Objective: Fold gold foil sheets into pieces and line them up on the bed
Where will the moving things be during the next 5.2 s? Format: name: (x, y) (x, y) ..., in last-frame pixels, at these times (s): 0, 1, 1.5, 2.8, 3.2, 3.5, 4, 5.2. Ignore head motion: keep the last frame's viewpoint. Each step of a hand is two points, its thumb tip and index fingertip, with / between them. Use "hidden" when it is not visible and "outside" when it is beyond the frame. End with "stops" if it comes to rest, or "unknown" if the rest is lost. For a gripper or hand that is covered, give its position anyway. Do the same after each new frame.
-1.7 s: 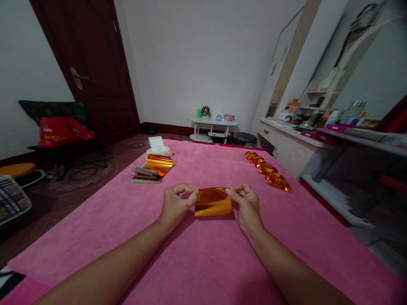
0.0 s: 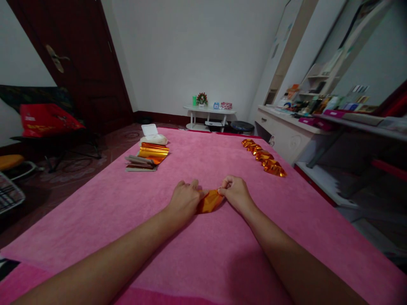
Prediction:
gold foil sheet with grey backing: (211, 201) (208, 202) (209, 202) (208, 199) (208, 194) (211, 193) (205, 187) (205, 197)
left hand: (202, 197)/(208, 193) (204, 199)/(210, 194) (197, 194)/(202, 195) (205, 193)/(196, 191) (204, 181)/(202, 184) (204, 182)/(204, 183) (197, 174)/(197, 180) (209, 179)/(208, 183)
right hand: (222, 190)/(223, 190) (218, 197)/(214, 200) (222, 197)/(222, 198) (223, 198)/(221, 199) (212, 185)/(211, 181) (210, 181)/(210, 184) (217, 176)/(218, 179) (212, 181)/(211, 183)

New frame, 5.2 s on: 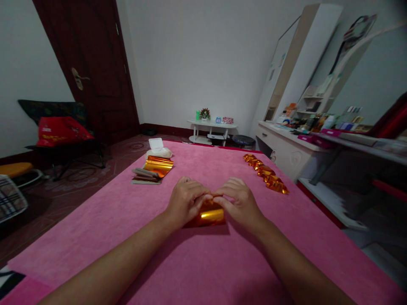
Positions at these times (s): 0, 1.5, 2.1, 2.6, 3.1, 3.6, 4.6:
gold foil sheet with grey backing: (208, 213) (212, 217) (210, 204) (212, 212) (208, 203) (202, 216) (209, 183)
left hand: (211, 195)/(210, 199) (212, 197)/(212, 203) (204, 190)/(204, 194) (210, 195)/(211, 201) (206, 189)/(205, 190) (212, 197)/(200, 201) (196, 178)/(191, 192)
right hand: (215, 197)/(214, 199) (216, 200)/(218, 205) (227, 201)/(225, 207) (217, 201)/(223, 211) (218, 197)/(221, 202) (212, 209)/(220, 212) (233, 191)/(222, 187)

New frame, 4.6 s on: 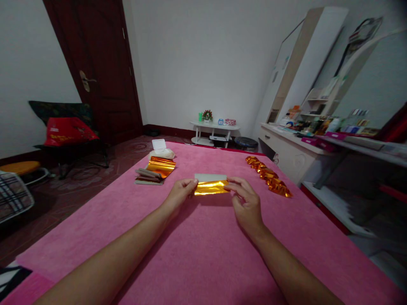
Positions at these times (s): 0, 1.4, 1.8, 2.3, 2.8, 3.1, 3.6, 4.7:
gold foil sheet with grey backing: (211, 185) (208, 195) (203, 236) (210, 207) (213, 226) (213, 227) (212, 213) (210, 231)
left hand: (199, 180)/(193, 193) (198, 183)/(195, 172) (217, 210)/(224, 185) (210, 199)/(208, 184) (206, 213)/(208, 211) (199, 216)/(210, 221) unknown
right hand: (235, 194)/(224, 189) (218, 200)/(214, 203) (210, 215)/(207, 197) (220, 194)/(221, 197) (225, 212)/(226, 210) (234, 230)/(223, 222) (225, 216)/(227, 226) (218, 223)/(215, 210)

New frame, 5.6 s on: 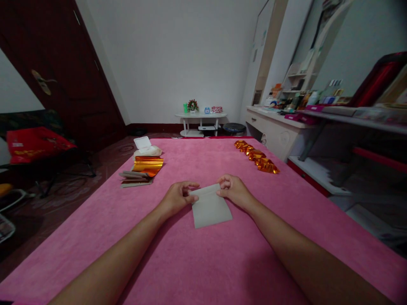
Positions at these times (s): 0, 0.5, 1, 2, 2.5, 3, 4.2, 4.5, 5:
gold foil sheet with grey backing: (211, 206) (211, 205) (207, 205) (207, 194) (207, 196) (206, 196) (204, 189) stops
left hand: (199, 199)/(199, 187) (197, 198)/(199, 186) (188, 208)/(207, 204) (201, 201)/(201, 206) (195, 201)/(193, 204) (197, 198)/(192, 207) (190, 194)/(188, 198) (189, 193)/(190, 197) (189, 192)/(191, 193)
right hand: (217, 193)/(218, 185) (221, 192)/(219, 184) (227, 212)/(215, 202) (218, 191)/(223, 196) (216, 194)/(222, 194) (214, 194)/(218, 188) (222, 187)/(222, 195) (221, 187)/(219, 194) (220, 185)/(215, 187)

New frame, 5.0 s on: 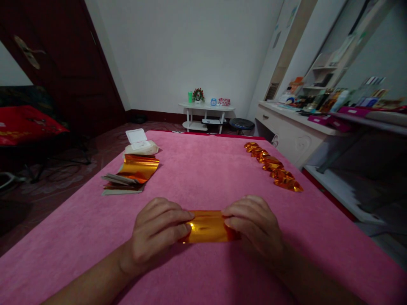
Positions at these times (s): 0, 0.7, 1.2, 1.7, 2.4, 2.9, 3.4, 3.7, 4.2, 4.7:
gold foil sheet with grey backing: (208, 226) (210, 233) (205, 215) (206, 217) (209, 227) (200, 214) (199, 217) (200, 221) (200, 221) (197, 223)
left hand: (187, 228)/(191, 231) (189, 228)/(194, 231) (194, 212)/(183, 225) (194, 220)/(196, 199) (200, 239)/(210, 234) (194, 231)/(203, 228) (204, 255)/(205, 228) (191, 217)/(192, 210) (189, 228)/(202, 221) (191, 208)/(201, 204)
right hand: (235, 224)/(227, 226) (226, 229)/(222, 227) (219, 210)/(224, 221) (219, 220)/(223, 210) (231, 231)/(227, 236) (225, 231)/(223, 228) (225, 227)/(215, 229) (225, 227)/(216, 229) (227, 227)/(215, 216) (205, 254)/(201, 221)

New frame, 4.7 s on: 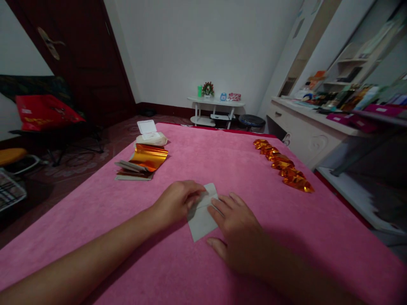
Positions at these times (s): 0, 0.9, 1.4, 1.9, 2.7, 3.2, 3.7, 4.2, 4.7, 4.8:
left hand: (198, 198)/(208, 195) (204, 204)/(202, 206) (195, 218)/(206, 215) (190, 198)/(197, 192) (188, 219)/(198, 220) (185, 238)/(196, 224) (190, 209)/(183, 223) (190, 211)/(179, 226) (191, 212)/(182, 220) (190, 211)/(180, 221)
right hand: (210, 242)/(207, 211) (226, 211)/(212, 207) (232, 208)/(215, 202) (230, 215)/(214, 195) (226, 222)/(212, 206) (224, 227)/(213, 226) (220, 211)/(219, 222) (217, 215)/(223, 228) (220, 216)/(222, 225) (220, 213)/(223, 223)

